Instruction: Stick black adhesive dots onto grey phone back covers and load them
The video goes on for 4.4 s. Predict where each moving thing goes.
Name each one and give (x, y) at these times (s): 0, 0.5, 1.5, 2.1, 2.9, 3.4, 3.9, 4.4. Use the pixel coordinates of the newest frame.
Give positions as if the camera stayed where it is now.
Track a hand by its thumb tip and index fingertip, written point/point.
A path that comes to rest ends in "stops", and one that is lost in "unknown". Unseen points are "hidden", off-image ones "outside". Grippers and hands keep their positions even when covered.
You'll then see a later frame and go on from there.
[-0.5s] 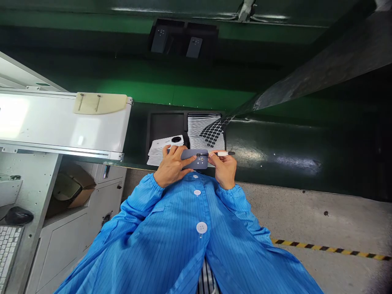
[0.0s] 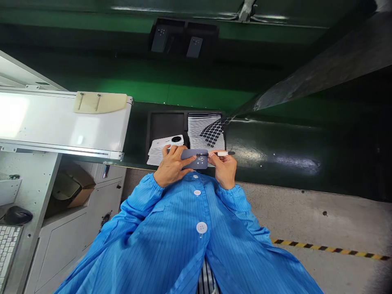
grey phone back cover: (189, 159) (189, 159) (188, 159) (188, 159) (189, 159) (187, 162) (183, 169) (183, 170)
black tweezers with white grip: (220, 154) (220, 153) (219, 153) (219, 153) (220, 153) (217, 154) (210, 156) (210, 156)
left hand: (193, 170)/(196, 157) (192, 170)/(196, 157) (191, 169)/(195, 158) (191, 169)/(195, 158) (192, 170)/(195, 158) (190, 173)/(191, 151) (188, 163)/(193, 160) (190, 164)/(190, 164)
right hand: (210, 152)/(210, 152) (209, 152)/(210, 152) (210, 152)/(210, 152) (209, 152)/(210, 152) (210, 152)/(210, 152) (205, 154)/(207, 153) (199, 157)/(201, 157) (199, 157)/(201, 158)

